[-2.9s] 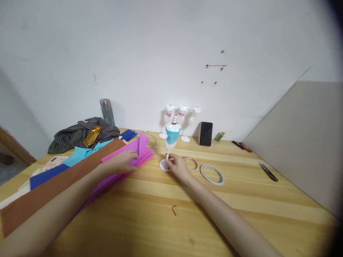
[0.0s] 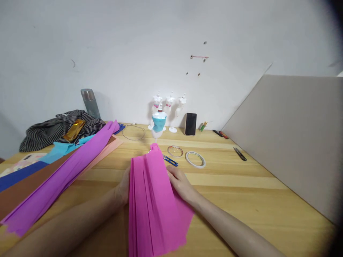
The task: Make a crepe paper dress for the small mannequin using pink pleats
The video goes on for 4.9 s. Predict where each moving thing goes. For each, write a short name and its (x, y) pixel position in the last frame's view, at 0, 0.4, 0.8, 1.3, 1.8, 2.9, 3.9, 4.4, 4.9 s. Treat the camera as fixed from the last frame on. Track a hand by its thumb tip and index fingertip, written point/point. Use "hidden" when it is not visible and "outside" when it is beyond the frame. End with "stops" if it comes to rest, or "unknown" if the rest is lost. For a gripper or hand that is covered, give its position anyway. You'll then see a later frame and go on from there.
pink crepe paper sheet: (155, 203) (160, 206) (168, 208) (158, 200) (165, 200) (170, 172) (166, 177) (166, 190) (162, 186)
left hand: (146, 164)/(155, 171) (142, 161)/(159, 168) (155, 174)/(166, 172) (150, 173)/(155, 167) (160, 174)/(162, 165) (162, 160)/(166, 152) (149, 146)/(162, 147) (163, 160)/(163, 157) (160, 156)/(159, 154)
right hand: (163, 171)/(163, 182) (169, 171)/(167, 173) (172, 175)/(167, 175) (170, 176)/(164, 169) (175, 180)/(164, 171) (177, 153)/(176, 151) (168, 153)/(170, 150) (156, 173)/(151, 157) (156, 166)/(152, 162)

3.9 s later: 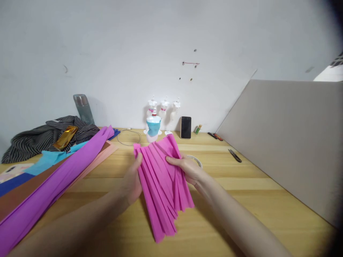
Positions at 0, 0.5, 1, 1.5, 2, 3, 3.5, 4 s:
pink crepe paper sheet: (162, 184) (162, 198) (158, 194) (161, 195) (161, 177) (158, 176) (156, 179) (148, 190)
left hand: (144, 151)/(158, 152) (158, 166)/(159, 163) (156, 162)/(154, 160) (160, 167)/(157, 162) (148, 152)/(154, 150) (149, 155)/(151, 148) (145, 149)/(148, 148) (145, 155)/(147, 150)
right hand: (164, 158)/(166, 155) (151, 181)/(146, 163) (151, 172)/(148, 168) (151, 174)/(150, 171) (165, 156)/(166, 155) (164, 159)/(163, 155) (162, 162)/(161, 157) (168, 170)/(179, 177)

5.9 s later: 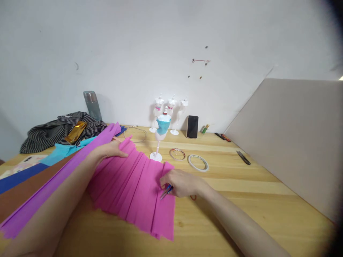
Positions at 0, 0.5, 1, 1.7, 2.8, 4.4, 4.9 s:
pink crepe paper sheet: (135, 189) (138, 196) (134, 188) (130, 174) (142, 172) (156, 164) (153, 163)
small blue scissors: (167, 191) (163, 193) (174, 159) (167, 173) (180, 171) (197, 149) (185, 150)
right hand: (172, 191)/(169, 194) (168, 192)/(161, 194) (164, 164)/(163, 166) (156, 173)/(156, 177) (170, 183)/(177, 176) (182, 156)/(196, 160) (177, 155)/(187, 158)

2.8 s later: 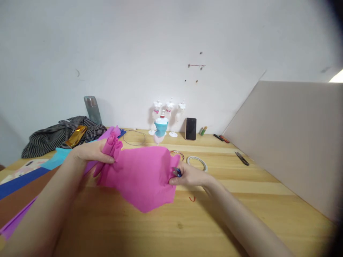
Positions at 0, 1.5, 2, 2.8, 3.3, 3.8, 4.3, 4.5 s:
pink crepe paper sheet: (140, 173) (155, 166) (151, 165) (151, 162) (150, 160) (150, 155) stops
small blue scissors: (177, 172) (193, 151) (183, 151) (190, 149) (197, 144) (204, 141) stops
right hand: (168, 184)/(175, 178) (179, 158)/(193, 161) (175, 157)/(185, 160) (178, 155)/(191, 157) (184, 150)/(195, 152) (189, 146)/(196, 149) (191, 147)/(199, 149) (189, 148)/(199, 150)

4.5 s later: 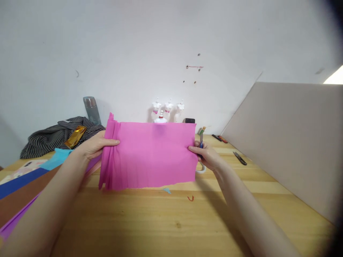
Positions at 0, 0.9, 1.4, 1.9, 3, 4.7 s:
pink crepe paper sheet: (148, 154) (145, 158) (145, 159) (146, 169) (146, 174) (138, 193)
small blue scissors: (201, 142) (190, 146) (191, 146) (197, 149) (186, 160) (158, 160)
left hand: (120, 143)/(124, 135) (122, 150)/(127, 144) (122, 149)/(127, 142) (121, 145)/(127, 133) (134, 149)/(137, 144) (140, 174)/(140, 157)
right hand: (187, 148)/(198, 150) (179, 152)/(191, 155) (180, 152)/(192, 155) (186, 156)/(196, 158) (175, 171)/(184, 170) (157, 162)/(149, 154)

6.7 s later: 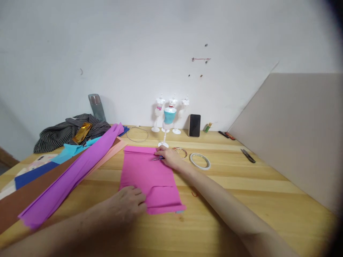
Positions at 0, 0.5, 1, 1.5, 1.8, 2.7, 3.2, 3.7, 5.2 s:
pink crepe paper sheet: (149, 178) (148, 169) (149, 165) (148, 166) (147, 166) (149, 169) stops
small blue scissors: (158, 158) (180, 180) (180, 156) (178, 161) (176, 165) (178, 162) (178, 161) (176, 163) (181, 163)
left hand: (138, 209)/(138, 214) (137, 191)/(135, 193) (134, 171)/(129, 175) (132, 170)/(130, 171) (134, 170)/(132, 172) (131, 172)/(129, 159) (129, 169)/(129, 161) unknown
right hand: (161, 157)/(154, 156) (172, 194)/(167, 187) (172, 166)/(176, 165) (171, 171)/(172, 168) (170, 172)/(174, 172) (173, 169)/(178, 171) (172, 166)/(177, 169) (172, 168)/(175, 170) (183, 167)/(182, 163)

